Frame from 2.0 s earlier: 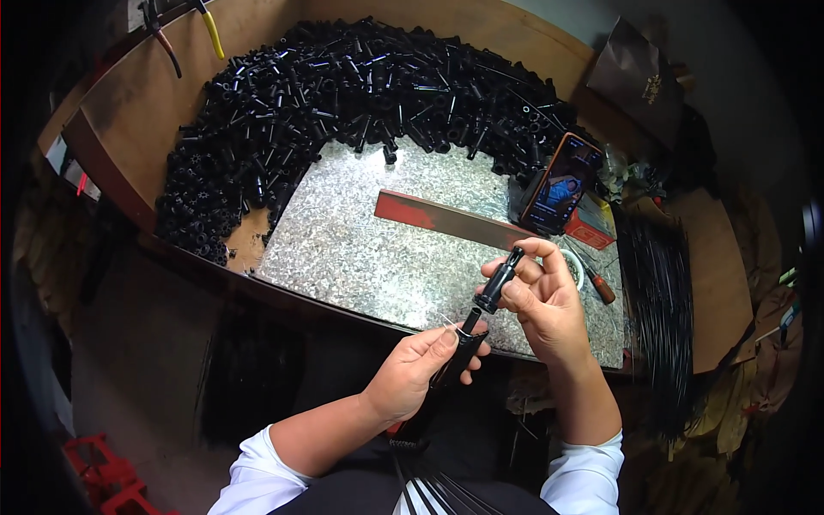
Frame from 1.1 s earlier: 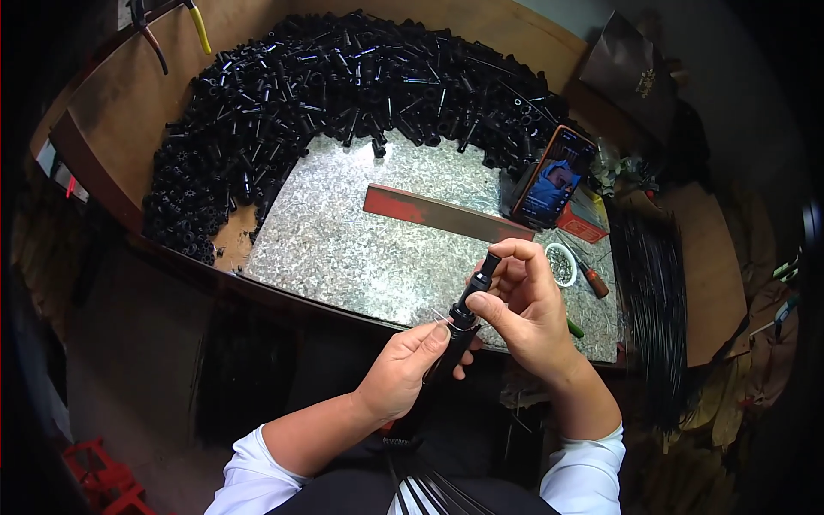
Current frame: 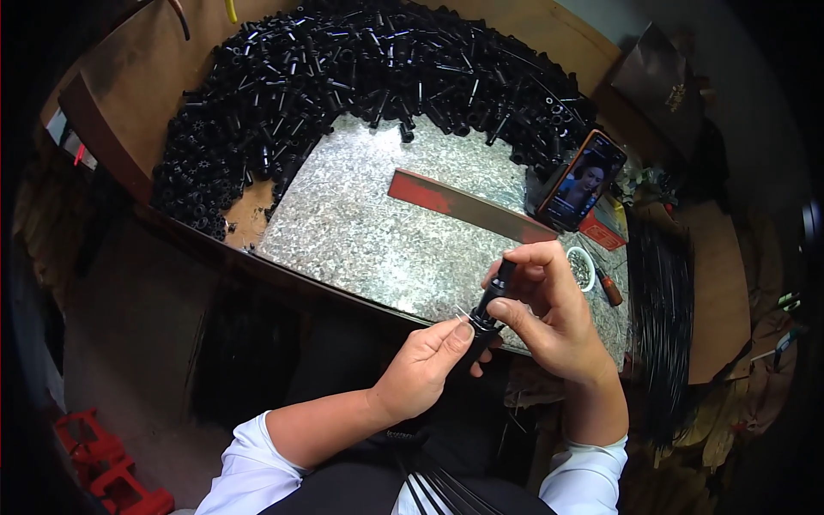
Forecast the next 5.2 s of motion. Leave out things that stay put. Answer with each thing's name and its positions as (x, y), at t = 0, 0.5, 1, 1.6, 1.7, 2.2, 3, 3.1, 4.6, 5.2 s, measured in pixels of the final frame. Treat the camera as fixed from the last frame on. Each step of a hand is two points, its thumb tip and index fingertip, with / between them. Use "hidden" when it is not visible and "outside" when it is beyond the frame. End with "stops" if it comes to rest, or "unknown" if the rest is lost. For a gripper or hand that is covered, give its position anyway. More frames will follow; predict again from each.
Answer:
black plastic umbrella runner: (493, 294) (498, 292) (489, 297) (495, 300) (493, 297) (466, 281) (448, 280) (446, 279) (421, 278) (406, 233)
bundle of black umbrella ribs: (455, 376) (454, 377) (446, 375) (453, 381) (452, 379) (427, 374) (430, 384) (428, 385) (419, 372) (394, 356)
left hand: (471, 326)/(500, 334) (466, 321)/(495, 326) (460, 321)/(489, 325) (468, 327)/(494, 329) (468, 327)/(493, 328) (443, 308)/(473, 312) (429, 315)/(459, 304) (428, 314)/(459, 305) (410, 314)/(445, 286) (382, 296)/(404, 269)
right hand: (494, 305)/(510, 258) (497, 299)/(522, 260) (474, 341)/(489, 276) (480, 344)/(479, 314) (479, 345)/(476, 316) (454, 339)/(478, 301) (445, 335)/(429, 344) (445, 334)/(429, 343) (428, 325)/(431, 344) (401, 296)/(402, 301)

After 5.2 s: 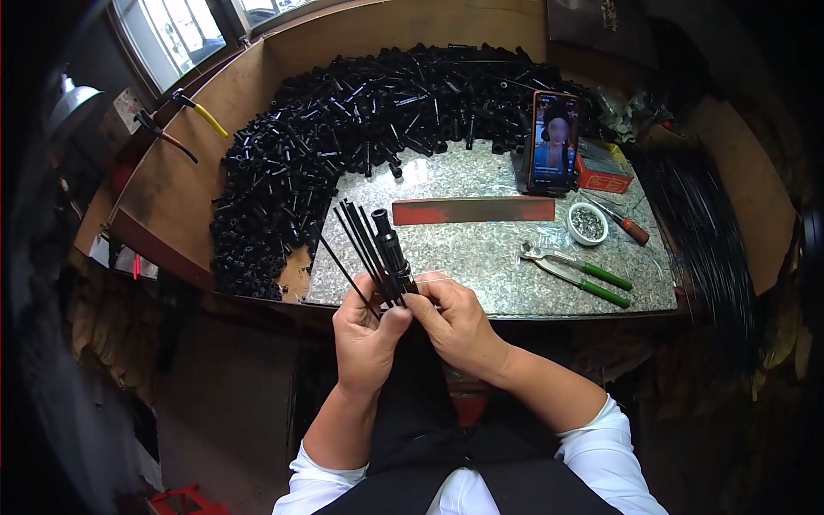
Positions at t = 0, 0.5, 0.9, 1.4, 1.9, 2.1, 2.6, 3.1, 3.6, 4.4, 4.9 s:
black plastic umbrella runner: (391, 248) (358, 265) (347, 272) (357, 287) (347, 270) (338, 278) (341, 286) (356, 307) (371, 315) (377, 302) (385, 310)
bundle of black umbrella ribs: (412, 345) (381, 342) (373, 345) (374, 360) (381, 330) (373, 334) (370, 339) (379, 350) (391, 351) (395, 339) (392, 343)
green-handled end-cutting pliers: (572, 272) (572, 272) (572, 272) (572, 272) (572, 272) (572, 272) (572, 272) (572, 272) (568, 268) (536, 290) (510, 284)
left hand: (379, 297)/(394, 274) (384, 295)/(370, 279) (370, 304)/(353, 282) (375, 322)/(376, 291) (387, 298)/(361, 276) (372, 301)/(351, 280) (378, 307)/(360, 296) (393, 323)/(377, 303) (421, 329)/(409, 321) (423, 317)/(410, 318) (430, 363)/(408, 290)
right hand: (409, 298)/(415, 302) (385, 312)/(396, 315) (380, 320)/(395, 320) (385, 332)/(402, 334) (381, 308)/(392, 311) (378, 319)/(382, 321) (380, 323)/(392, 324) (394, 335)/(402, 329) (572, 278)/(589, 269) (534, 324)/(553, 316) (527, 286)/(537, 270)

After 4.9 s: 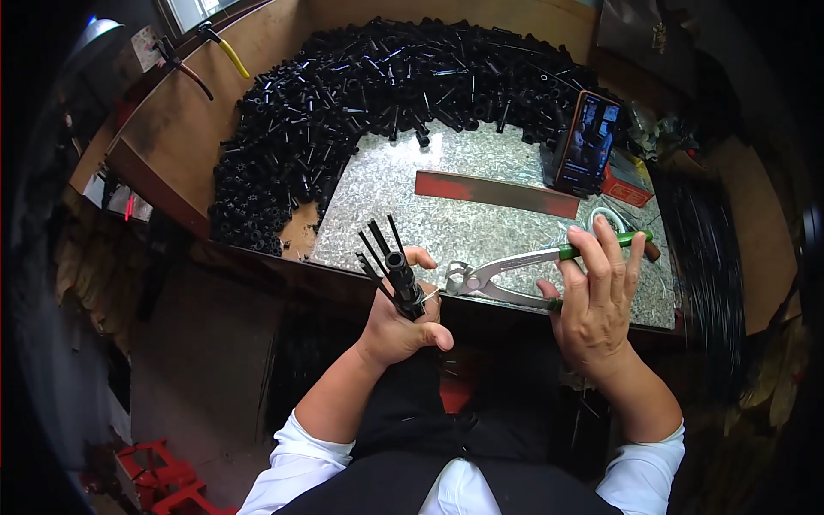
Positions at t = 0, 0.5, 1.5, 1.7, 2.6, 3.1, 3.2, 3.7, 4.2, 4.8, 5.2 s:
black plastic umbrella runner: (404, 281) (405, 282) (417, 287) (433, 289) (439, 281) (448, 287) (456, 292) (464, 289) (408, 256) (443, 273) (453, 269)
bundle of black umbrella ribs: (407, 317) (408, 314) (421, 318) (427, 320) (431, 311) (436, 317) (442, 320) (449, 317) (410, 290) (435, 306) (442, 304)
green-handled end-cutting pliers: (534, 274) (501, 320) (509, 324) (506, 359) (512, 333) (531, 334) (536, 336) (536, 337) (547, 311) (558, 292) (549, 302)
left hand: (447, 344)/(429, 263) (437, 342)/(443, 284) (443, 343)/(449, 297) (461, 355)/(462, 307) (475, 339)/(453, 276) (469, 357)/(456, 285) (480, 358)/(456, 289) (494, 347)/(469, 300) (416, 295)/(429, 281) (474, 333)/(451, 295) (487, 322)/(467, 290)
right hand: (552, 279)/(567, 265) (520, 337)/(533, 323) (526, 345)/(532, 325) (523, 386)/(519, 389) (521, 362)/(535, 346) (556, 349)/(564, 321) (561, 349)/(571, 322) (555, 352)/(570, 333) (544, 349)/(571, 324) (581, 293)/(602, 276) (573, 303)/(596, 301)

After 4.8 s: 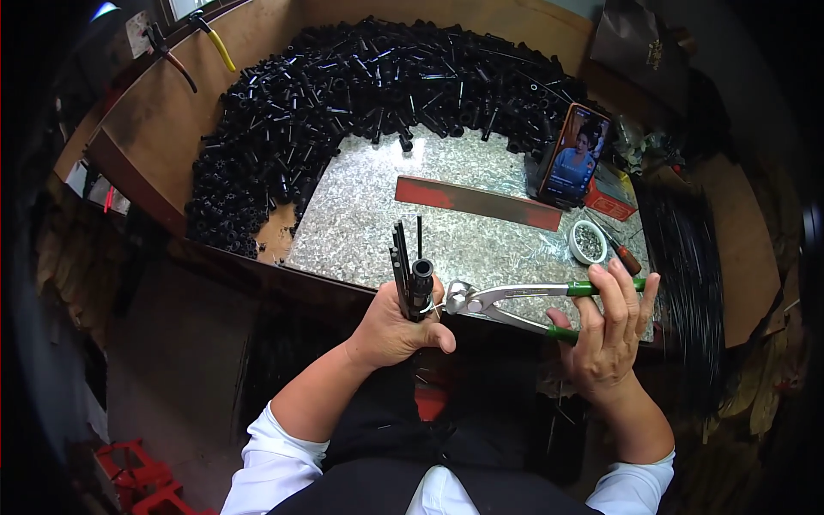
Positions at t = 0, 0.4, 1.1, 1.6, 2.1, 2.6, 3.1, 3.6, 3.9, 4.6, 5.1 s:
black plastic umbrella runner: (421, 285) (431, 280) (424, 325) (416, 309) (430, 306) (473, 315) (474, 308) (436, 294) (428, 289) (425, 308) (425, 307)
bundle of black umbrella ribs: (412, 318) (419, 316) (404, 331) (400, 319) (415, 322) (448, 326) (446, 324) (424, 323) (418, 322) (414, 331) (414, 327)
green-handled end-cutting pliers: (538, 306) (529, 316) (496, 377) (512, 348) (515, 343) (521, 348) (516, 354) (502, 345) (583, 315) (567, 236) (577, 229)
left hand: (452, 347)/(429, 307) (465, 336)/(445, 302) (439, 377)/(443, 315) (437, 364)/(450, 308) (451, 365)/(461, 312) (476, 370)/(475, 325) (477, 372)/(470, 323) (464, 355)/(463, 304) (457, 346)/(451, 292) (456, 359)/(451, 302) (455, 355)/(449, 299)
right hand: (561, 308)/(583, 292) (553, 317)/(576, 317) (521, 416)/(537, 406) (536, 374)/(554, 343) (543, 366)/(551, 335) (544, 371)/(540, 321) (528, 373)/(521, 341) (500, 365)/(513, 350) (569, 307)/(576, 300) (590, 250)/(593, 244) (591, 243)/(594, 234)

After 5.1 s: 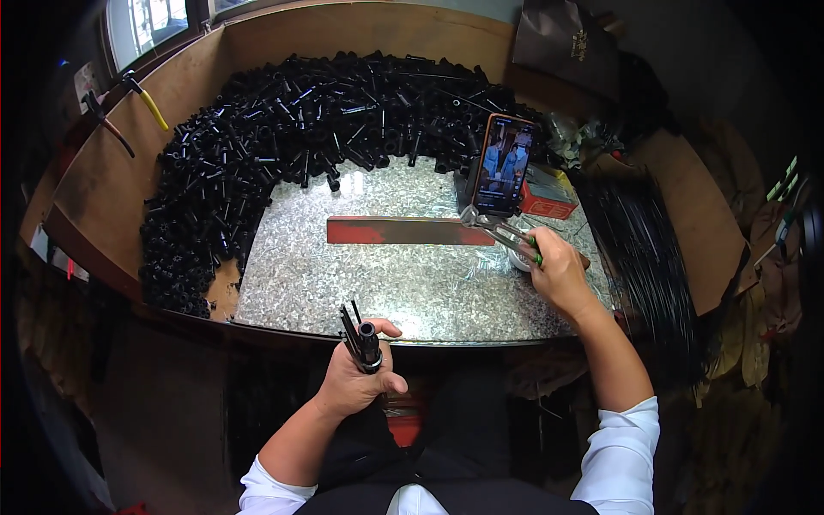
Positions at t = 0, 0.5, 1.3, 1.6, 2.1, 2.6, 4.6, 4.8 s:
black plastic umbrella runner: (369, 345) (382, 351) (376, 343) (375, 344) (366, 349) (338, 328) (360, 336) (364, 336)
bundle of black umbrella ribs: (362, 366) (372, 369) (360, 352) (359, 350) (353, 359) (339, 359) (355, 366) (357, 366)
green-handled end-cutting pliers: (514, 239) (446, 373) (422, 375) (415, 374) (409, 383) (432, 338) (426, 369) (426, 370)
left hand: (405, 387)/(393, 333) (425, 392)/(406, 332) (412, 387)/(400, 336) (411, 386)/(400, 339) (407, 386)/(393, 333) (379, 379)/(378, 318) (405, 377)/(385, 348) (408, 382)/(394, 349)
right hand: (531, 250)/(532, 241) (414, 372)/(410, 355) (405, 377)/(398, 355) (402, 372)/(400, 358) (393, 373)/(393, 358) (435, 375)/(433, 334) (470, 367)/(446, 326) (470, 367)/(444, 328)

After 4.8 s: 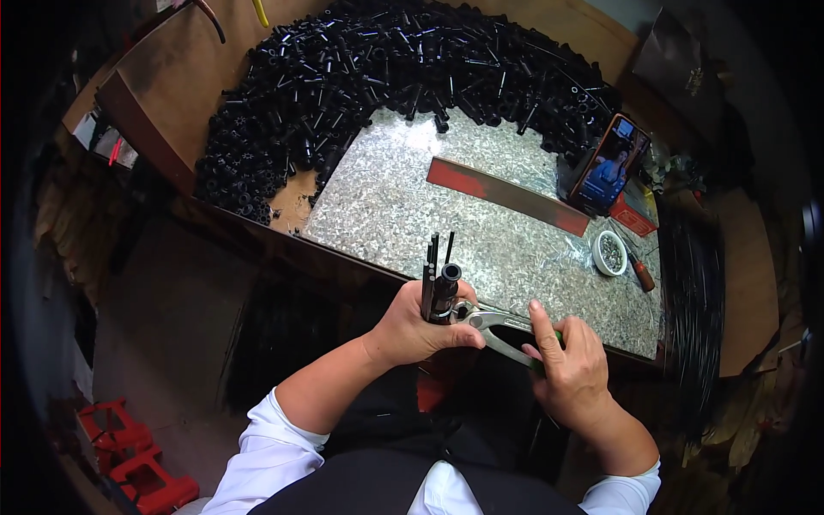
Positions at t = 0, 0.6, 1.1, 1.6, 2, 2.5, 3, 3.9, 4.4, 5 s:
black plastic umbrella runner: (447, 287) (457, 292) (439, 287) (453, 311) (412, 279) (251, 205) hidden hidden hidden hidden
bundle of black umbrella ribs: (430, 317) (435, 318) (423, 315) (432, 327) (407, 302) (411, 326) (583, 404) (493, 380) (519, 380) (506, 361)
green-handled end-cutting pliers: (518, 340) (519, 340) (521, 338) (529, 361) (516, 337) (565, 282) stops
left hand: (481, 348)/(472, 309) (480, 348)/(472, 314) (473, 348)/(466, 308) (482, 351)/(467, 332) (454, 325)/(446, 276) (306, 200)/(309, 245) (382, 277)/(463, 310) (575, 326)/(561, 298) (550, 266)/(540, 251) (552, 234)/(553, 235)
right hand: (536, 349)/(534, 302) (553, 351)/(538, 307) (541, 351)/(531, 304) (547, 375)/(530, 338) (503, 374)/(506, 310) (450, 381)/(462, 357) (575, 426)/(568, 395) (448, 414)/(457, 379) (516, 306)/(524, 303) (512, 287)/(521, 273)

